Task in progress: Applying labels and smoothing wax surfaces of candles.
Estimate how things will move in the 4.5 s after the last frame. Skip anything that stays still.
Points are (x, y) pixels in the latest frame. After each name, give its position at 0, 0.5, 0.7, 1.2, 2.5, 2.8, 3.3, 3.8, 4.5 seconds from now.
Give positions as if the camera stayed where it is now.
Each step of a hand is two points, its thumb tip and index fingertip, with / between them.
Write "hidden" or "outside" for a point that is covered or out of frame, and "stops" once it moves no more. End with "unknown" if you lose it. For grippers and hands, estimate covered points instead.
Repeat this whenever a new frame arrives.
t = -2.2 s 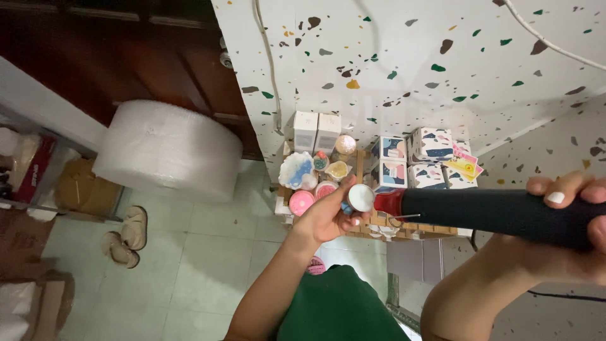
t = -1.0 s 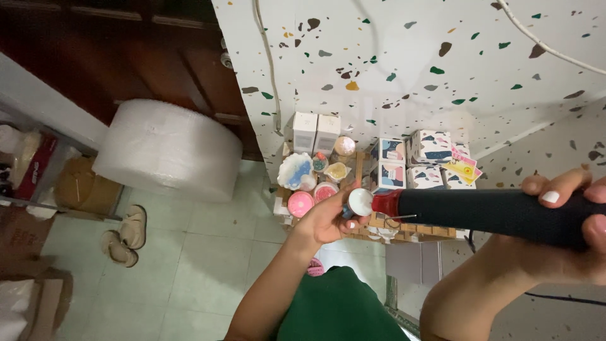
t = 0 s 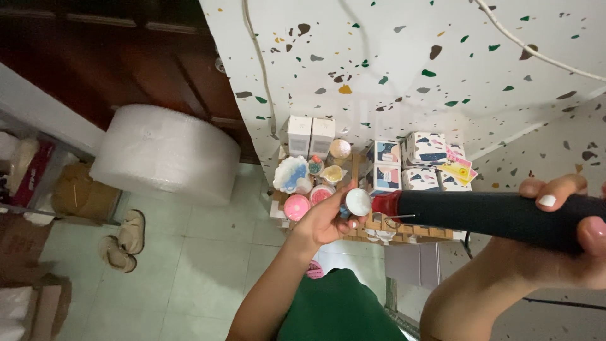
white tealight candle in metal cup: (358, 202) (369, 189) (369, 184) (366, 176) (359, 196) (360, 197) (364, 198) (353, 192) (359, 203)
black heat gun with red nozzle: (498, 215) (534, 230) (473, 220) (459, 215) (440, 212) stops
small blue wax piece: (345, 213) (360, 210) (367, 210) (368, 203) (356, 201) (354, 202) (358, 204) (351, 197) (356, 208)
small blue wax piece: hidden (353, 207) (358, 206) (359, 202) (346, 217) (346, 217) (347, 218) (344, 217) (371, 192)
left hand: (351, 181)/(365, 203) (355, 179)/(383, 186) (353, 173)/(384, 179) (347, 168)/(382, 168) (344, 194)/(355, 196) (345, 195)/(356, 195) (346, 194)/(373, 191) (336, 187)/(363, 182) (344, 196)/(358, 191)
right hand: (598, 230)/(605, 188) (563, 235)/(567, 246) (493, 249)/(477, 250) (461, 225)/(454, 228) (360, 211)/(361, 197) (361, 213)/(359, 197) (367, 221)/(362, 205) (345, 227)/(345, 211) (379, 198)/(377, 192)

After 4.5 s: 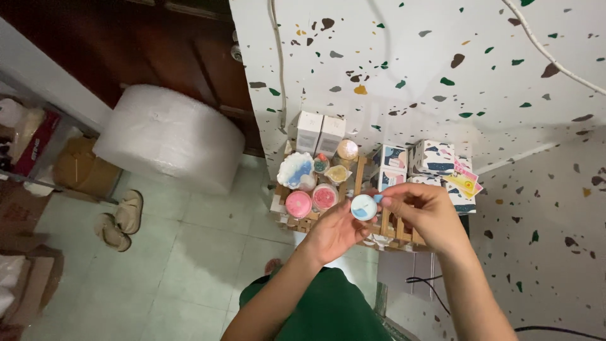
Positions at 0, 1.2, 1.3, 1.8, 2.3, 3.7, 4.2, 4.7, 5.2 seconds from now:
white tealight candle in metal cup: (364, 207) (370, 212) (370, 212) (371, 213) (371, 213) (356, 193) (362, 192) (382, 202) (379, 205)
black heat gun with red nozzle: (464, 224) (464, 224) (464, 224) (464, 224) (464, 224) (465, 226) (528, 243) (531, 242) (511, 231)
small blue wax piece: (360, 212) (365, 215) (366, 216) (367, 217) (366, 216) (353, 198) (359, 197) (378, 206) (376, 210)
small blue wax piece: (377, 198) (372, 204) (371, 204) (373, 206) (373, 207) (357, 189) (362, 187) (382, 196) (379, 200)
left hand: (348, 199)/(364, 195) (354, 200)/(366, 203) (355, 200)/(367, 204) (357, 200)/(370, 206) (357, 199)/(372, 207) (342, 189)/(361, 186) (350, 184)/(370, 180) (368, 193)/(384, 196) (364, 199)/(382, 202)
right hand: (385, 204)/(384, 198) (381, 206)/(381, 200) (380, 203)/(379, 197) (379, 206)/(377, 201) (379, 207)/(377, 201) (470, 253)/(455, 241) (557, 261)/(564, 266) outside outside

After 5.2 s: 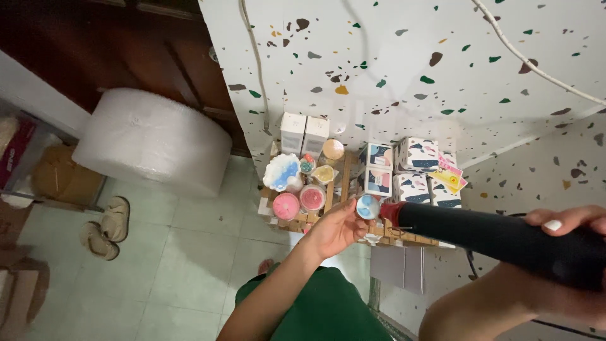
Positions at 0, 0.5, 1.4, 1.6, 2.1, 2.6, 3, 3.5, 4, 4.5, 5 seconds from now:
white tealight candle in metal cup: (367, 207) (355, 202) (309, 190) (263, 200) outside outside outside outside hidden hidden hidden
black heat gun with red nozzle: (497, 237) (529, 225) (450, 223) hidden hidden hidden hidden hidden hidden hidden hidden
small blue wax piece: (365, 211) (351, 206) (307, 196) (262, 207) outside outside hidden hidden hidden hidden hidden
small blue wax piece: (367, 201) (356, 197) (307, 185) (260, 195) outside outside hidden hidden hidden hidden hidden
left hand: (352, 201)/(371, 202) (341, 193)/(367, 195) (290, 190)/(310, 181) (243, 206)/(262, 189) outside outside outside outside unknown
right hand: outside/(596, 219) outside/(590, 238) (443, 229)/(434, 242) unknown

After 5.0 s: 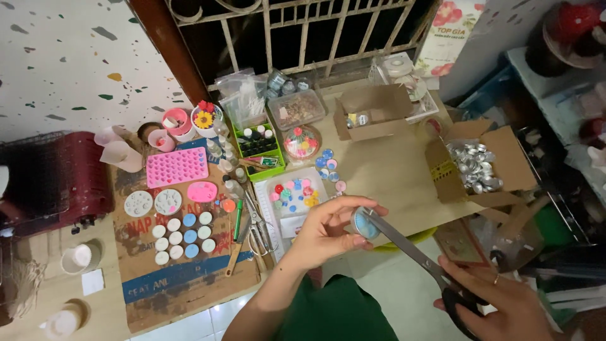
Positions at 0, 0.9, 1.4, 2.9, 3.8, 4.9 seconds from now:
white tealight candle in metal cup: (365, 223) (361, 234) (361, 236) (337, 217) (286, 194) (389, 208)
black-handled scissors: (433, 268) (433, 283) (432, 284) (445, 269) (313, 249) (327, 244)
left hand: (365, 243)/(373, 204) (357, 250)/(369, 219) (356, 252)/(370, 223) (331, 234)/(338, 193) (264, 190)/(289, 185) (303, 204)/(301, 202)
right hand: (459, 315)/(443, 262) (447, 326)/(435, 272) (449, 329)/(433, 277) (449, 298)/(436, 259) (315, 255)/(312, 240) (388, 211)/(388, 203)

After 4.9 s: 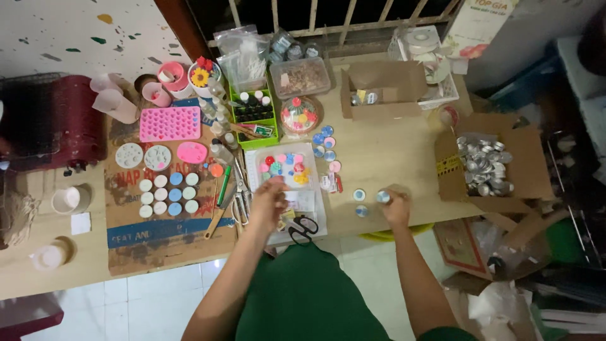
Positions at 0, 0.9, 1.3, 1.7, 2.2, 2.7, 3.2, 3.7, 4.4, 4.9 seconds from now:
black-handled scissors: (298, 226) (298, 226) (298, 226) (295, 228) (348, 230) (352, 249) (354, 254) (354, 257) (364, 243) (300, 228)
white tealight candle with blue decoration: (359, 195) (351, 176) (325, 193) (286, 178) (259, 179) (276, 180) (286, 187) (286, 192) (275, 181) (265, 182)
left hand: (283, 180)/(283, 177) (285, 184)/(291, 186) (322, 193)/(324, 182) (278, 175)/(293, 169) (265, 183)/(278, 159) (283, 187)/(297, 168) (291, 191)/(305, 175) (289, 195)/(303, 181) (273, 188)/(285, 164) (256, 180)/(277, 166)
right hand: (381, 201)/(383, 192) (345, 188)/(355, 169) (325, 210)/(335, 176) (298, 235)/(302, 219) (340, 249)/(345, 233) (350, 287)/(347, 263) (350, 289)/(352, 276) (350, 290)/(357, 284) (356, 259)/(358, 246) (296, 235)/(303, 220)

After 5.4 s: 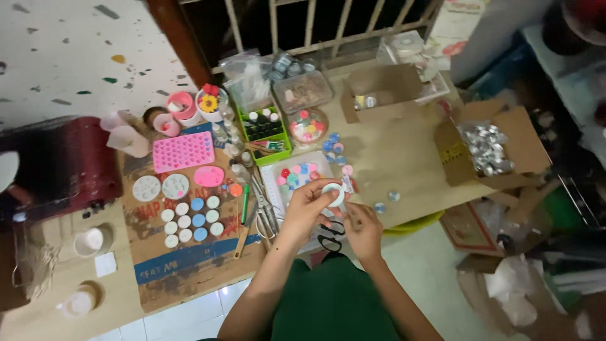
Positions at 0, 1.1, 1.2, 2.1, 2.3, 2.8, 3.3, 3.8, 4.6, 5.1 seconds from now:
white tealight candle with blue decoration: (332, 195) (354, 211) (364, 196) (378, 184) (378, 184) (378, 184) hidden hidden hidden hidden
clear lidded box of brown bits: (303, 91) (303, 91) (303, 91) (303, 91) (303, 91) (303, 91) (304, 92) (304, 96) (306, 96) (296, 74)
plastic-wrapped blue candle pack: (283, 63) (283, 63) (283, 63) (283, 63) (283, 63) (283, 63) (283, 63) (283, 63) (280, 66) (305, 79)
left hand: (337, 192)/(339, 183) (365, 217)/(352, 203) (358, 211)/(341, 200) (312, 198)/(335, 188) (284, 182)/(306, 174) (254, 152)/(254, 145) (302, 90)/(303, 79) (307, 102)/(303, 91) (308, 110)/(305, 104) (299, 56)/(304, 76)
right hand: (346, 216)/(345, 203) (353, 223)/(358, 203) (360, 206)/(366, 194) (314, 214)/(303, 194) (302, 193)/(294, 171) (329, 119)/(330, 120) (317, 95)/(331, 103) (321, 100)/(331, 97) (278, 77)/(283, 55) (298, 88)/(303, 71)

